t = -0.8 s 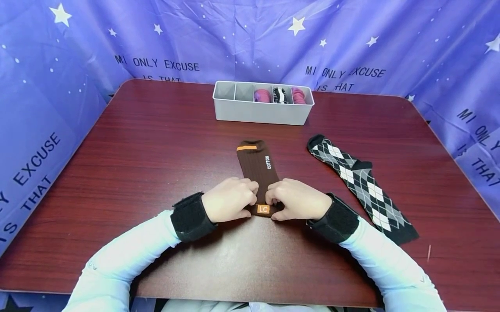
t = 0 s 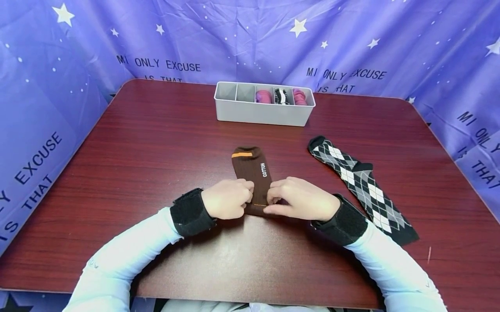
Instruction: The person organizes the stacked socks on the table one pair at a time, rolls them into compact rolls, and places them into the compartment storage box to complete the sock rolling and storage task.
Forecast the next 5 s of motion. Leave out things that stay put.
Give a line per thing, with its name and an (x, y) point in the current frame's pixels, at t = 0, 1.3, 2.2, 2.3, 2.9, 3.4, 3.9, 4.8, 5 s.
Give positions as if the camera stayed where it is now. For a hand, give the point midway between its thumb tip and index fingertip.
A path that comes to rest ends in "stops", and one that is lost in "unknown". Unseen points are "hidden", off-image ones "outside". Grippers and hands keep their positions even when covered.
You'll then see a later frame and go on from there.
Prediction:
brown socks with orange stripe: (255, 176) (254, 175) (255, 176) (255, 176) (263, 181) (261, 182) (262, 186) stops
left hand: (248, 208) (254, 199) (257, 203) (259, 203) (257, 196) (257, 196) (258, 204) stops
right hand: (277, 211) (277, 205) (275, 197) (274, 195) (273, 210) (275, 201) (276, 199) (276, 203) (280, 202)

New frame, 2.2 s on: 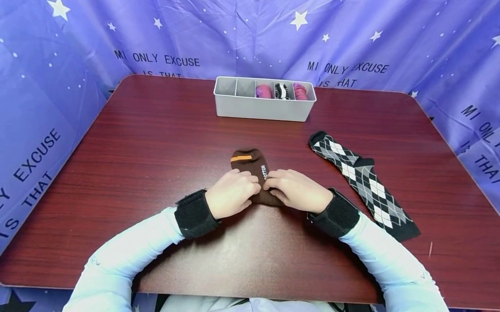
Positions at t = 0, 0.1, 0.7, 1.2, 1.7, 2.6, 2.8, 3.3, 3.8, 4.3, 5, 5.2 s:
brown socks with orange stripe: (255, 172) (255, 172) (263, 177) (261, 179) (262, 182) (263, 182) (263, 183) (264, 188) (263, 198) stops
right hand: (275, 193) (274, 192) (273, 207) (275, 198) (276, 196) (276, 200) (280, 198) (279, 194) (276, 196) (275, 206) (278, 198) (275, 199)

